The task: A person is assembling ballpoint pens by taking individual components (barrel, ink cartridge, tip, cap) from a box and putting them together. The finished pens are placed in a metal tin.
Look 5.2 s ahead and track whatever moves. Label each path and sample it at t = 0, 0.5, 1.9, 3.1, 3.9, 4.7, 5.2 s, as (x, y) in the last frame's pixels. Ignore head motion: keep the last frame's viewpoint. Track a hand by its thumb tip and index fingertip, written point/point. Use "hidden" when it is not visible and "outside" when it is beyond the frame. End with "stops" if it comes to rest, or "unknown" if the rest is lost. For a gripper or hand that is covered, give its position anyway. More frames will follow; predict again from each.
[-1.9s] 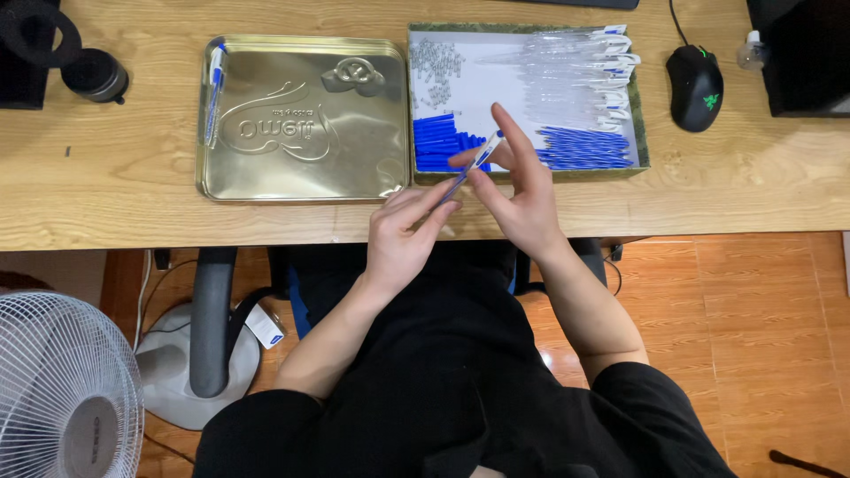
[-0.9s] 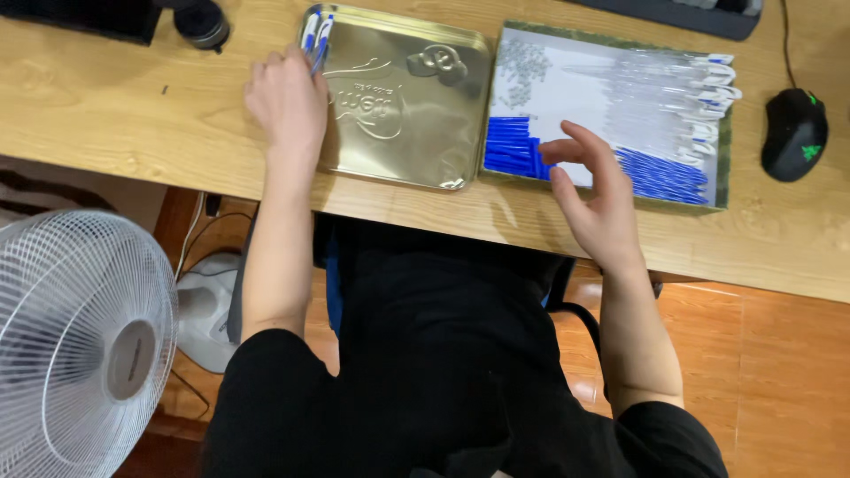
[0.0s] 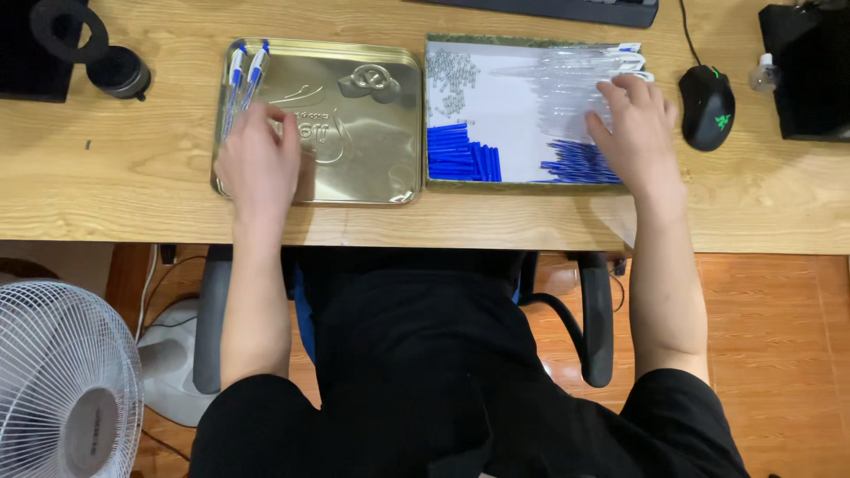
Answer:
clear pen barrel with white clip: hidden hidden hidden hidden (535, 119) (371, 165) (377, 195)
left hand: (285, 117)/(281, 125) (313, 132)/(311, 138) (313, 133)/(311, 143) (315, 133)/(313, 142) (415, 168)/(415, 159) (325, 144)/(339, 139) (342, 152)/(362, 159)
right hand: (592, 114)/(600, 85) (599, 106)/(597, 98) (539, 137)/(537, 122) (597, 97)/(598, 98) (533, 126)/(551, 67) (528, 82)/(520, 85) (505, 63)/(507, 66)

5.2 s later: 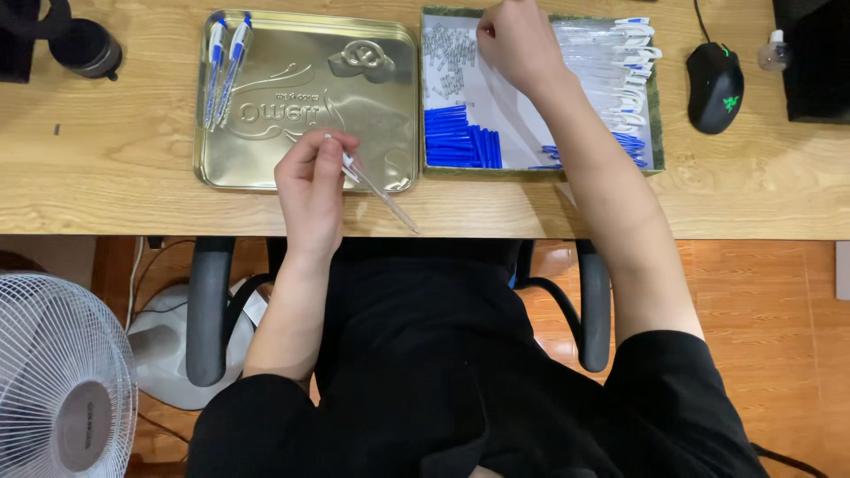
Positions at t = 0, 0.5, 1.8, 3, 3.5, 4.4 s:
clear pen barrel with white clip: (372, 186) (384, 201) (412, 198) (417, 210) (426, 216) (426, 214)
small metal spring: hidden hidden (442, 189) (456, 200) (457, 207) hidden
left hand: (333, 141)/(355, 147) (352, 145)/(374, 152) (433, 191)/(445, 179) (454, 202)/(460, 190) (455, 212)/(465, 195) (453, 210)/(464, 194)
right hand: (506, 40)/(508, 43) (502, 39)/(493, 46) (453, 191)/(442, 193) (469, 201)/(461, 200) (466, 203)/(460, 203) (607, 160)/(607, 149)

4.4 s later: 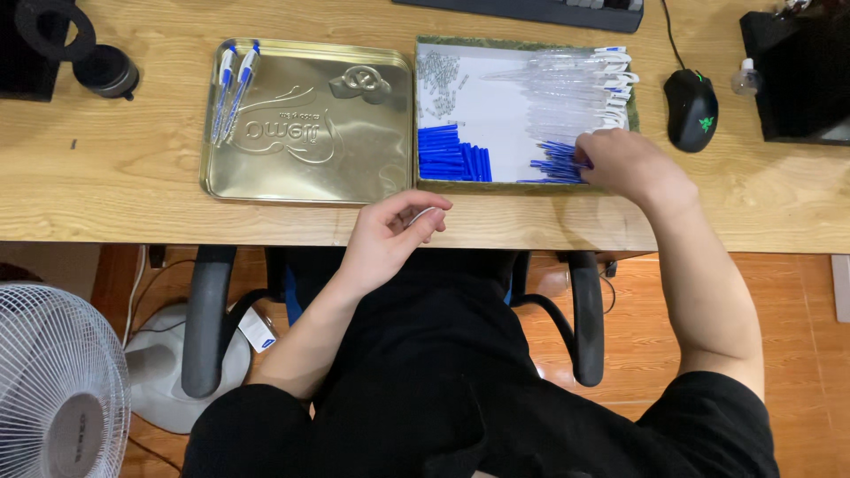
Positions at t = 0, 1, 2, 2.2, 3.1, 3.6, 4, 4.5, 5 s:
clear pen barrel with white clip: (414, 218) (413, 214) (426, 227) (428, 230) (417, 224) stops
thin blue ink cartridge: hidden (543, 140) (481, 215) (481, 219) (475, 194) hidden hidden hidden hidden
blue plastic plunger tube: hidden hidden hidden hidden hidden (483, 165) (482, 163) (505, 158) (465, 202)
left hand: (439, 214)/(449, 200) (436, 208)/(443, 193) (457, 224)/(464, 214) (461, 227)/(468, 218) (444, 222)/(452, 207) (440, 218)/(448, 206) (440, 218)/(449, 205) stops
right hand: (588, 173)/(588, 164) (535, 158)/(535, 137) (501, 215)/(493, 220) (499, 219)/(491, 224) (486, 173)/(489, 166) (483, 163)/(493, 146) (480, 163)/(478, 145) (515, 141)/(518, 129) (475, 197)/(479, 186)

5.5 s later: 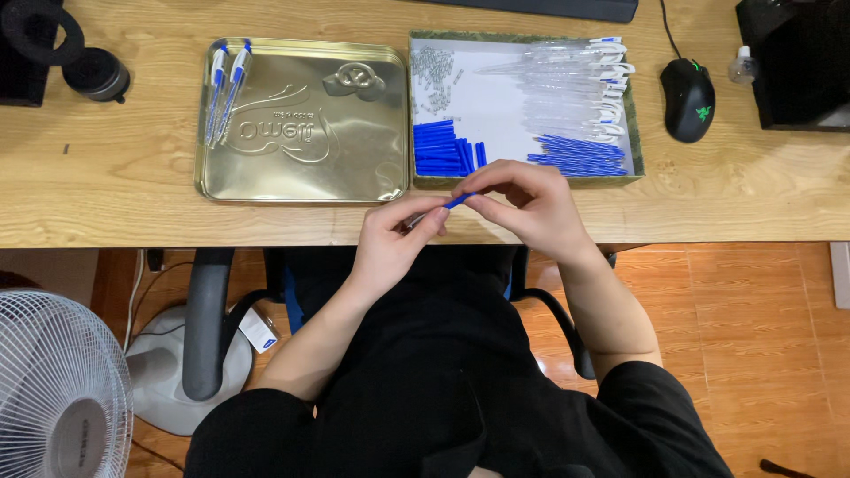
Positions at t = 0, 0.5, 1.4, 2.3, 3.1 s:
clear pen barrel with white clip: (413, 222) (418, 226) (427, 242) (423, 258) (440, 231)
left hand: (446, 212)/(451, 198) (450, 218)/(456, 208) (453, 220)/(455, 209) (451, 219)/(455, 212) (453, 222)/(447, 217)
right hand: (459, 203)/(461, 190) (464, 206)/(458, 197) (462, 204)/(465, 183) (463, 200)/(469, 181) (460, 222)/(455, 209)

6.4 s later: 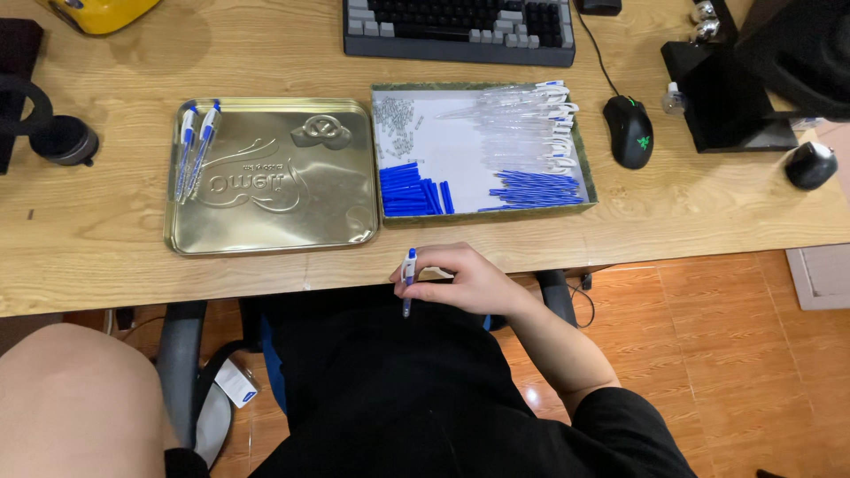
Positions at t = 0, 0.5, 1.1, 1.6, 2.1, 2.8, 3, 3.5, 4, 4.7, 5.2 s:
clear pen barrel with white clip: (408, 283) (403, 286) (405, 289) (414, 304) (410, 290) (409, 259) (265, 194) (229, 159) (218, 151) stops
clear pen barrel with white clip: hidden hidden hidden hidden hidden hidden hidden hidden hidden (399, 207) (347, 206)
right hand: (401, 293)/(403, 290) (399, 295)/(402, 292) (401, 307)/(402, 303) (404, 306)/(404, 301) (405, 300)/(405, 298) (420, 252)/(421, 242) (426, 241)/(415, 227) (421, 244)/(413, 239) (507, 100)/(502, 98) (400, 202)/(395, 198) (443, 109)/(440, 107)

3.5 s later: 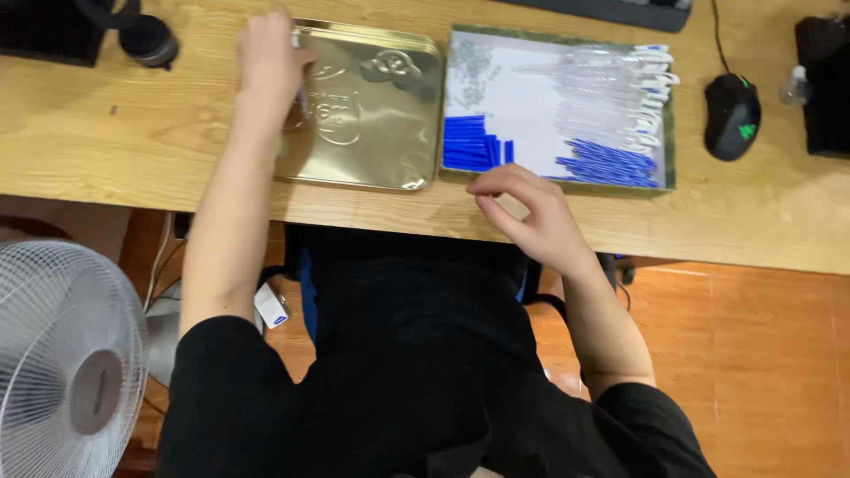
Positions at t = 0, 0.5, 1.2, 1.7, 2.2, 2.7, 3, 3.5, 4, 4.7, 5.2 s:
clear pen barrel with white clip: hidden hidden (464, 154) (412, 145) (424, 149) (416, 155) (421, 157) (395, 144) (411, 151) (436, 176) (448, 192)
left hand: (309, 59)/(289, 42) (335, 51)/(332, 60) (446, 126)/(469, 154) (416, 150)/(429, 145) (424, 153)/(436, 154) (416, 159)/(431, 161) (419, 162)/(434, 163) (396, 150)/(408, 152) (411, 158)/(422, 159) (444, 189)/(441, 180) (459, 204)/(453, 183)
right hand: (481, 196)/(474, 190) (596, 60)/(591, 57) (468, 148)/(465, 142) (525, 59)/(522, 56) (712, 102)/(725, 88) (710, 99)/(720, 92) (614, 62)/(617, 49) (510, 65)/(505, 75) (514, 78)/(522, 84) (519, 94)/(505, 79) (480, 178)/(476, 176)

